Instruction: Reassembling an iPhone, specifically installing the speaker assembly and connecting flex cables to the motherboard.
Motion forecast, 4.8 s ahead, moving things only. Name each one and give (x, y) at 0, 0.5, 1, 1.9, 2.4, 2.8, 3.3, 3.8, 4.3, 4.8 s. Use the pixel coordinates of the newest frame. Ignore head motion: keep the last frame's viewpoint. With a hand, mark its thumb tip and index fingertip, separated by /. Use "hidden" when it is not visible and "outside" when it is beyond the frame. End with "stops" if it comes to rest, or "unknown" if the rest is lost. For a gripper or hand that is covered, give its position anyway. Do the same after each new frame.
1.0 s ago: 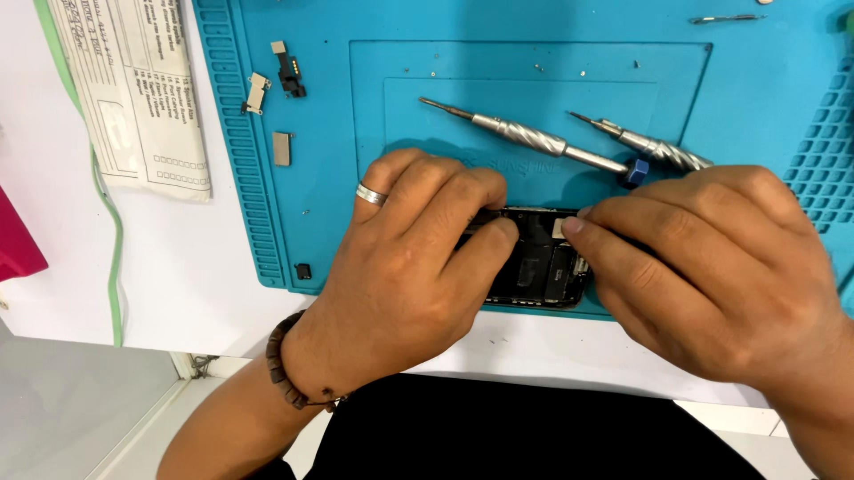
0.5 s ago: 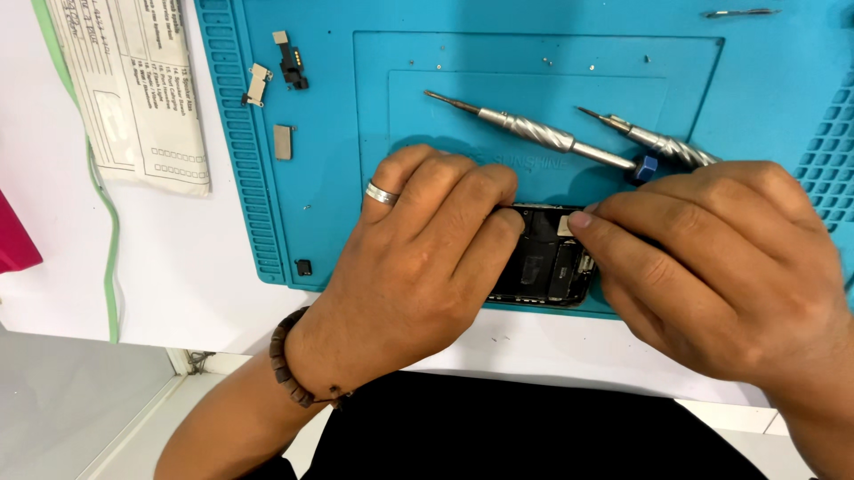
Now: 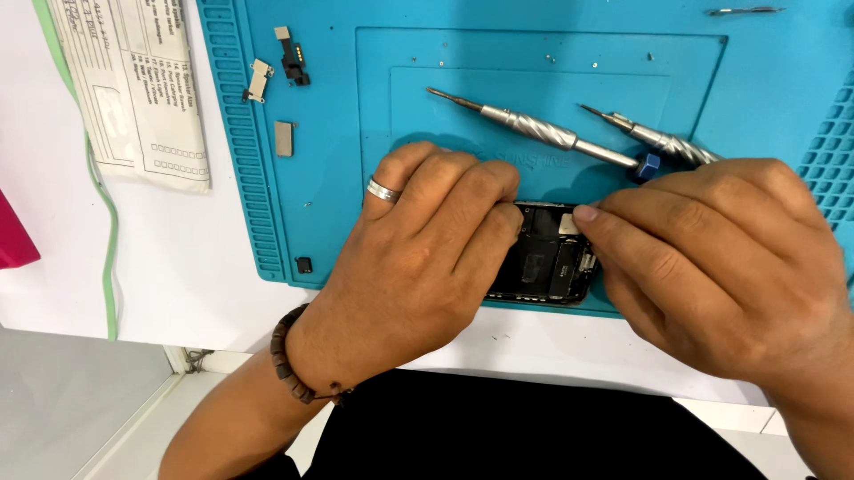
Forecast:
left hand: (492, 201)/(505, 223) (485, 197)/(499, 225) (480, 198)/(496, 227) (482, 214)/(489, 238) (471, 201)/(495, 243) (491, 198)/(499, 239) (457, 217)/(500, 233) (466, 204)/(489, 235) (492, 210)/(502, 231) (490, 233)/(503, 239)
right hand: (596, 218)/(588, 221) (615, 218)/(588, 217) (613, 224)/(587, 212) (605, 228)/(586, 213) (597, 229)/(587, 218) (596, 228)/(586, 218) (594, 226)/(586, 217) (597, 234)/(586, 215) (595, 232)/(585, 214) (590, 230)/(585, 219)

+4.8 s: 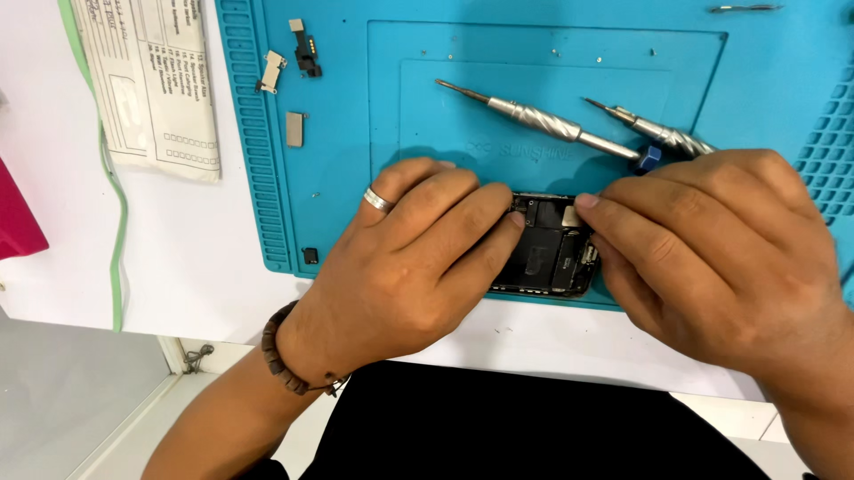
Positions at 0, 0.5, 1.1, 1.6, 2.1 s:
left hand: (500, 217)/(511, 225) (498, 242)/(511, 220) (485, 242)/(506, 215) stops
right hand: (596, 217)/(590, 207) (589, 231)/(575, 213) (557, 234)/(532, 225) (560, 232)/(534, 223) (562, 241)/(532, 224)

